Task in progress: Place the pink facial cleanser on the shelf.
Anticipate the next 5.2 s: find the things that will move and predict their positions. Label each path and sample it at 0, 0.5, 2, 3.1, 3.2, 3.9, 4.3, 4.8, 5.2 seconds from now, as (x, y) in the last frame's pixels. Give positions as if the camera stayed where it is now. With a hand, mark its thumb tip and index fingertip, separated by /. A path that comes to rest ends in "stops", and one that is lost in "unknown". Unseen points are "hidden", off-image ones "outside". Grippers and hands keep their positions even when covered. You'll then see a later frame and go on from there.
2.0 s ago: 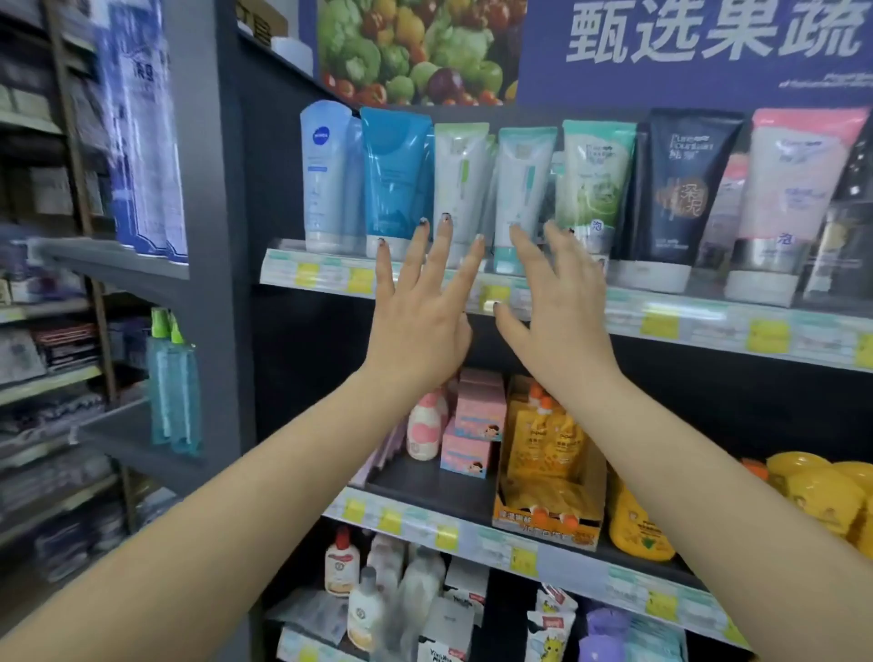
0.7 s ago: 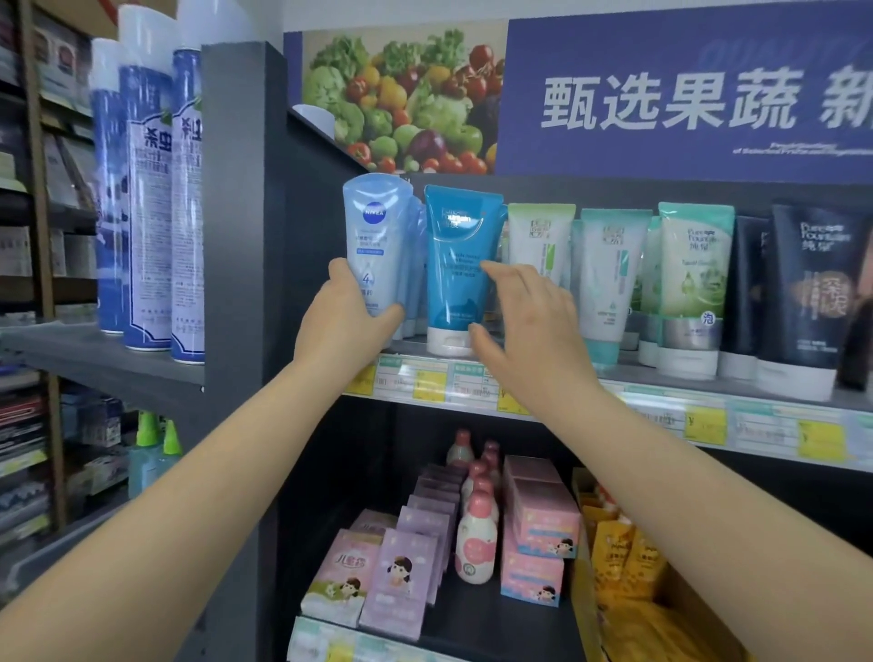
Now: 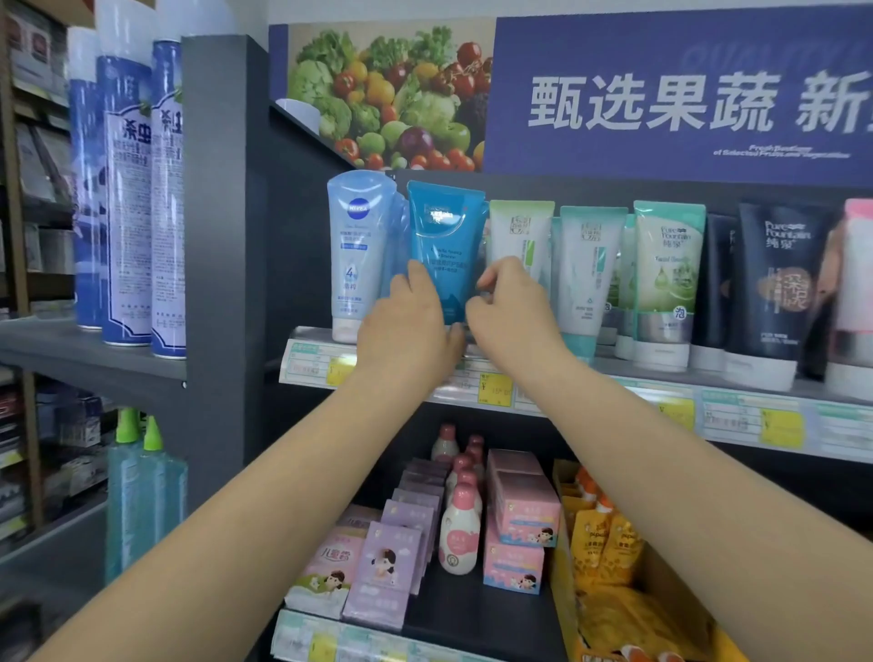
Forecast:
left hand: (461, 314)/(414, 257) (448, 308)/(396, 247) (505, 306)/(487, 276) (534, 315)/(486, 289) stops
right hand: (479, 297)/(475, 279) (457, 308)/(452, 299) (532, 301)/(537, 290) (545, 308)/(644, 232) (545, 309)/(643, 236) (549, 317)/(631, 247) (556, 324)/(629, 240) (555, 327)/(633, 234) (650, 288)/(680, 250)

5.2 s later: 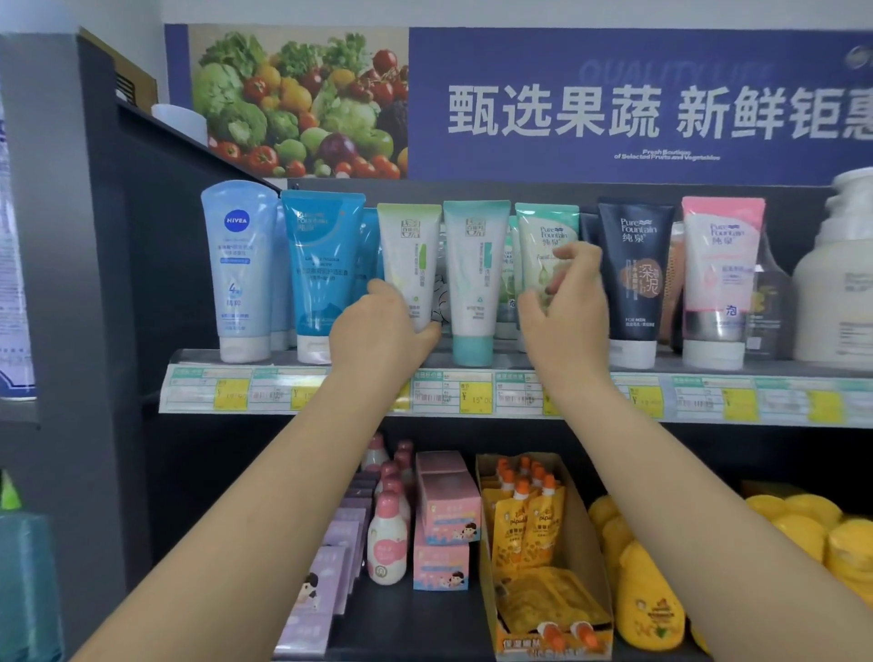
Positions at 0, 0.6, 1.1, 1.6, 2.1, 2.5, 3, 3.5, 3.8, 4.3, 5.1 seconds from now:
right hand: (531, 285)/(554, 248) (529, 318)/(580, 242) (532, 324)/(595, 257) (524, 326)/(600, 260) (525, 332)/(578, 286) (527, 337)/(575, 294) (521, 321)/(598, 249) (466, 305)/(499, 235) (454, 316)/(511, 239) (459, 313)/(516, 237) (458, 319)/(525, 231)

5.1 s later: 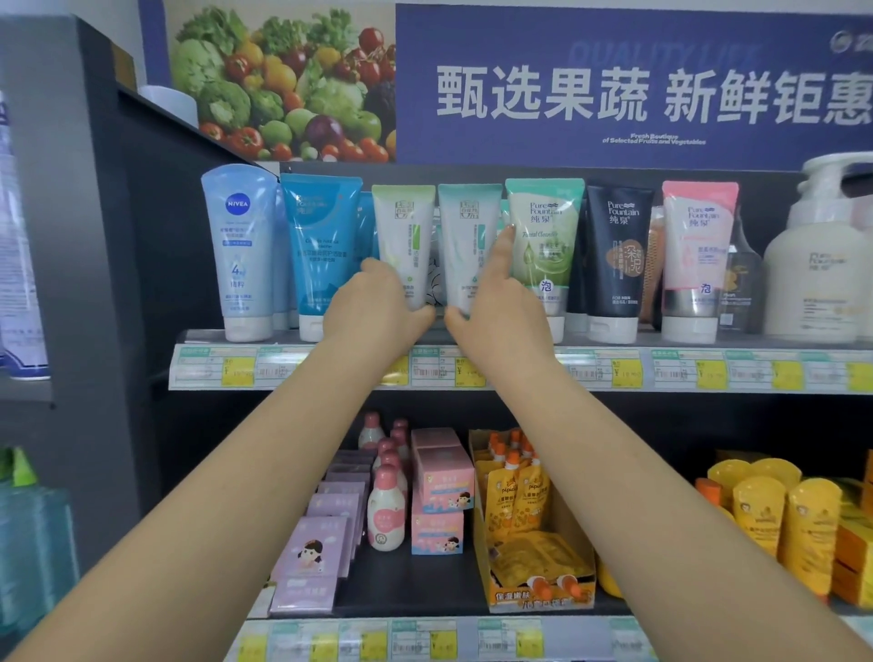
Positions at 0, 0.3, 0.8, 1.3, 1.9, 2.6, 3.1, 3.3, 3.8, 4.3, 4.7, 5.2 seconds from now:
left hand: (430, 300)/(383, 280) (379, 272)/(341, 243) (353, 304)/(296, 292) (346, 305)/(297, 297) (268, 288)/(221, 256) (274, 305)/(226, 280) (368, 291)/(356, 263) (420, 305)/(387, 281) (423, 300)/(382, 288) (422, 301)/(378, 291) (421, 301)/(376, 291) (425, 299)/(375, 277)
right hand: (453, 299)/(516, 214) (453, 302)/(517, 218) (461, 306)/(520, 223) (465, 306)/(521, 225) (460, 306)/(515, 227) (460, 305)/(513, 226) (451, 287)/(496, 209) (455, 291)/(498, 211) (523, 285)/(580, 217) (525, 299)/(592, 232) (530, 282)/(586, 240) (585, 292)/(642, 256)

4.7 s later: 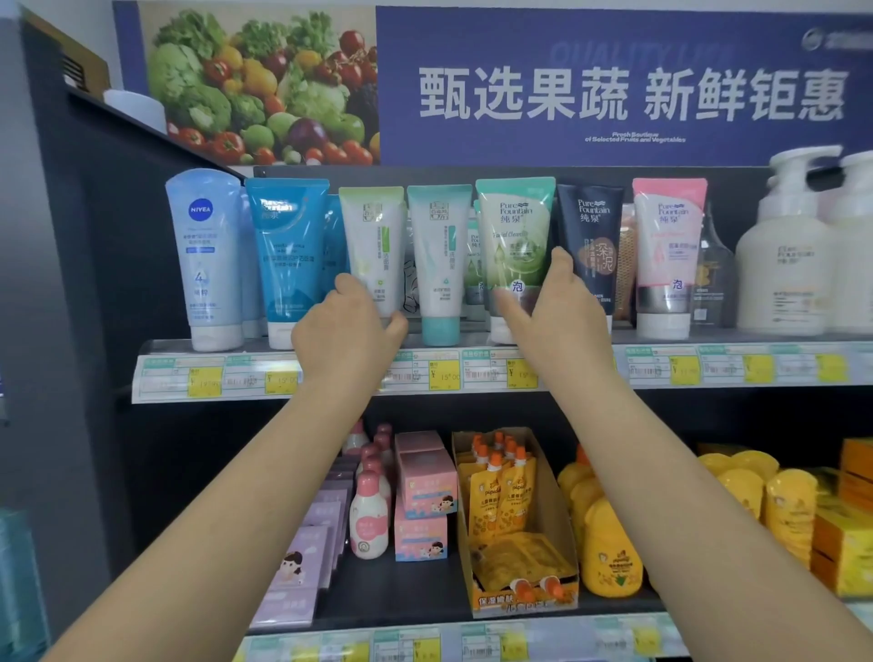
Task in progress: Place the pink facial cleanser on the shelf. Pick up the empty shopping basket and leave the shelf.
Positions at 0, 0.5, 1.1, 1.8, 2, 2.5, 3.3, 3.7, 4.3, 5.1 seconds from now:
left hand: (394, 304)/(348, 295) (398, 302)/(347, 281) (394, 301)/(344, 275) (391, 301)/(342, 277) (392, 302)/(344, 275) (392, 301)/(342, 276) (411, 334)/(345, 282) (478, 525)/(421, 449) outside outside
right hand: (502, 283)/(558, 238) (560, 291)/(615, 254) (571, 271)/(633, 240) (625, 289)/(693, 256) (632, 291)/(688, 265) (633, 289)/(685, 264) (651, 302)/(722, 254) (560, 499)/(606, 429) outside outside

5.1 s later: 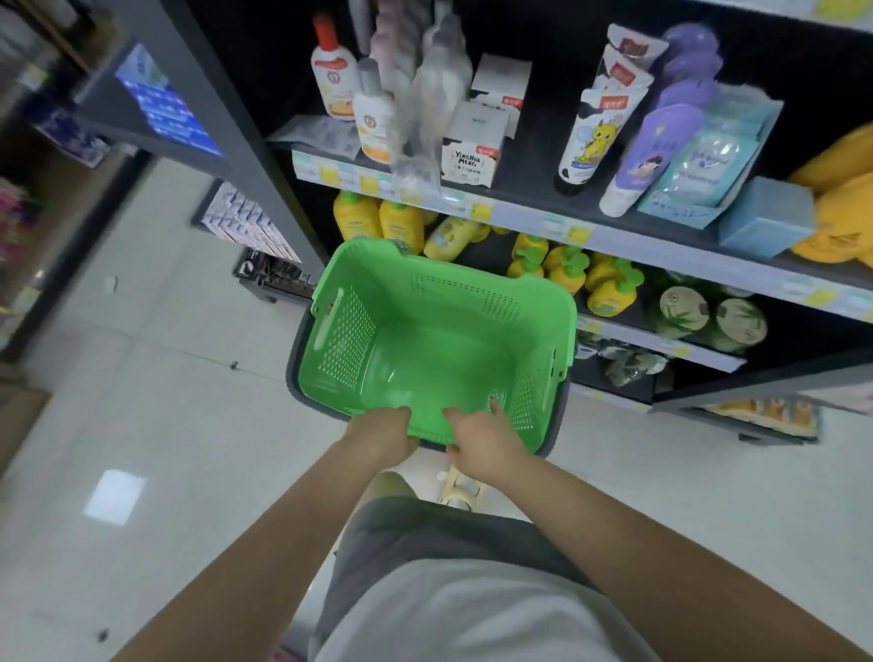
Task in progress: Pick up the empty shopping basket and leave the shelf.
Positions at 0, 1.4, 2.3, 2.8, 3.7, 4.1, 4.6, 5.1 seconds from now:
green shopping basket with black handle: (434, 352) (388, 329) (757, 575) outside hidden hidden hidden hidden
left hand: (415, 433)/(404, 411) (375, 304)/(353, 298) (761, 347)/(725, 316) outside unknown
right hand: (454, 438)/(448, 410) (495, 332)/(502, 334) outside outside unknown

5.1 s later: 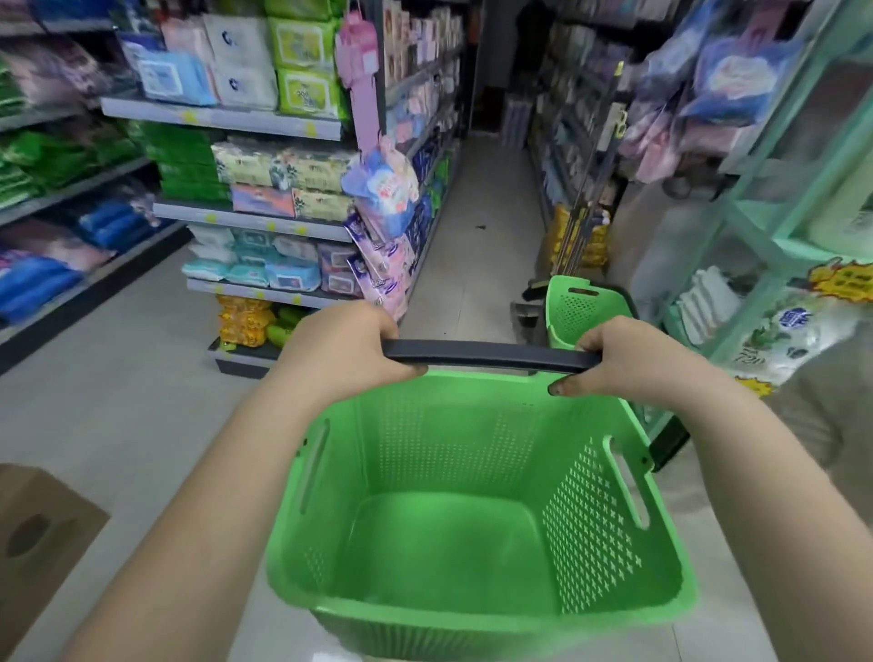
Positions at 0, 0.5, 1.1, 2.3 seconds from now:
green shopping basket with black handle: (471, 512) (443, 323) (486, 268) (460, 346)
left hand: (424, 362)/(381, 359) (434, 253)/(406, 247) (469, 229)/(452, 220) (437, 343)/(432, 339)
right hand: (545, 387)/(585, 382) (508, 279)/(529, 271) (523, 243)/(539, 237) (480, 345)/(492, 354)

